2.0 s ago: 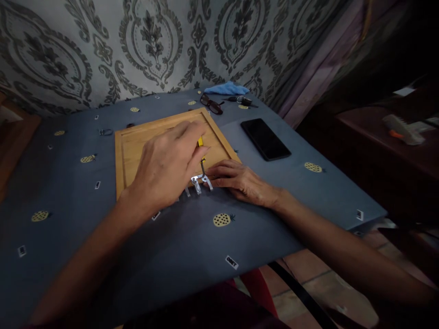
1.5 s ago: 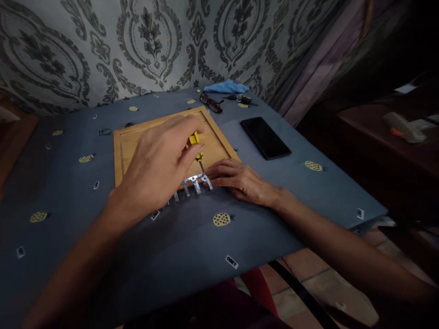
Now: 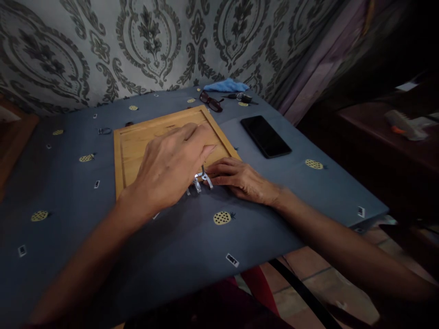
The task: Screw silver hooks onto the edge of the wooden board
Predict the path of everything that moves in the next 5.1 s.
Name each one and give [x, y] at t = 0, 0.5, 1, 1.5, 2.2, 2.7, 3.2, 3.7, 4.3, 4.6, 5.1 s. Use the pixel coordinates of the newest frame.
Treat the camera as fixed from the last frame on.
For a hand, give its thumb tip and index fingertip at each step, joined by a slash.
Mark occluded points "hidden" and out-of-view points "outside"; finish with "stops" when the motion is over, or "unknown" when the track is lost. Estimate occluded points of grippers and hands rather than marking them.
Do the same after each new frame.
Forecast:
yellow-handled screwdriver: [202, 164] [203, 158] [205, 152] [205, 159] [206, 152] [205, 151] [201, 152] [205, 154] [206, 152] stops
left hand: [208, 146]/[209, 146] [198, 149]/[207, 148] [210, 150]/[206, 149] [205, 149]/[216, 139] [206, 146]/[212, 139] [204, 147]/[215, 143] [198, 142]/[212, 138] [202, 149]/[214, 147] [214, 152]/[213, 147] [209, 151]/[212, 157] [210, 151]/[210, 147]

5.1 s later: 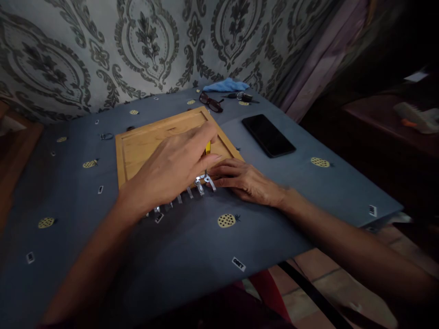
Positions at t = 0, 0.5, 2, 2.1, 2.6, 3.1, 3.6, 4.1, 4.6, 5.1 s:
yellow-handled screwdriver: [208, 153] [204, 158] [206, 170] [206, 170] [198, 151] [201, 169] [203, 170] [202, 164] [202, 157] [197, 157]
left hand: [211, 154]/[212, 150] [201, 151]/[217, 144] [208, 156]/[217, 151] [206, 157]/[218, 152] [197, 150]/[209, 139] [199, 156]/[211, 154] [202, 156]/[212, 156] [212, 157]/[214, 157] [202, 154]/[210, 147] [198, 154]/[205, 145]

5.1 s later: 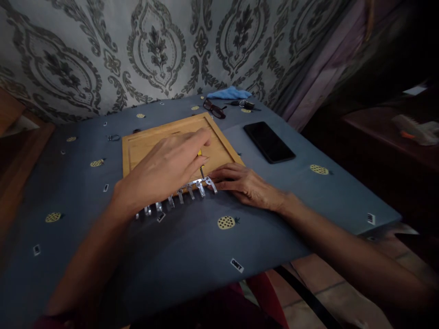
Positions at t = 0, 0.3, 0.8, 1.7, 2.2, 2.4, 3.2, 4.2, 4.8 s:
yellow-handled screwdriver: [200, 159] [201, 160] [202, 169] [202, 171] [202, 171] [203, 171] [207, 170] [201, 159] [200, 162]
left hand: [201, 157]/[208, 148] [202, 158]/[207, 151] [202, 156]/[205, 155] [201, 157]/[205, 156] [203, 157]/[206, 156] [204, 158]/[208, 155] [207, 158]/[211, 158] [205, 153]/[212, 146] [202, 155]/[208, 151]
right hand: [224, 186]/[208, 192] [225, 186]/[208, 192] [228, 184]/[220, 191] [215, 197]/[210, 183] stops

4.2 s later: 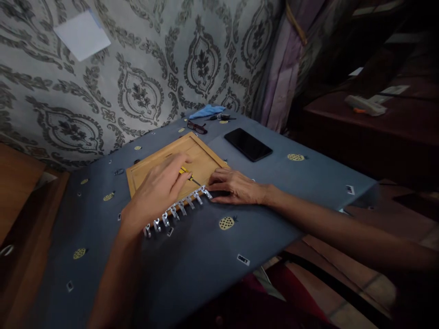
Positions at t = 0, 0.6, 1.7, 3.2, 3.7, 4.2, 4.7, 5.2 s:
yellow-handled screwdriver: [188, 175] [187, 177] [193, 186] [158, 192] stops
left hand: [188, 171]/[193, 165] [187, 173]/[192, 169] [193, 178]/[199, 178] [120, 184]/[117, 179] [121, 201]/[117, 195] [112, 206]/[117, 206] [107, 209]/[114, 210] [127, 205]/[128, 201]

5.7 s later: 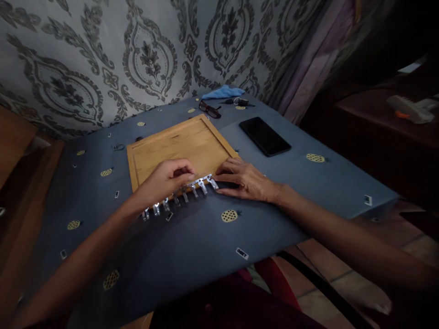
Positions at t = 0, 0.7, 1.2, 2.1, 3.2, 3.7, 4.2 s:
left hand: [195, 177]/[193, 180] [204, 175]/[208, 177] [205, 176]/[208, 177] [208, 179]/[211, 176] [203, 169]/[201, 172] [203, 194]/[206, 189] [216, 189]/[210, 176]

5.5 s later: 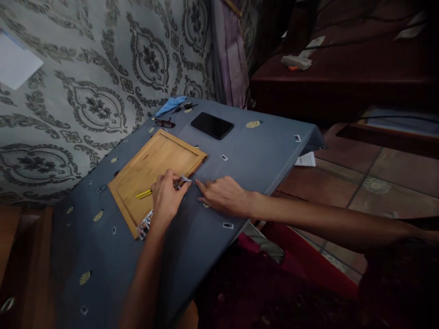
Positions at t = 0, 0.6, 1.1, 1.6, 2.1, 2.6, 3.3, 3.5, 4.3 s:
right hand: [198, 199]/[197, 183] [200, 176]/[195, 175] [197, 178]/[194, 179] [199, 178]/[198, 181] [190, 178]/[193, 180] [188, 180]/[189, 184] [181, 182]/[186, 181] stops

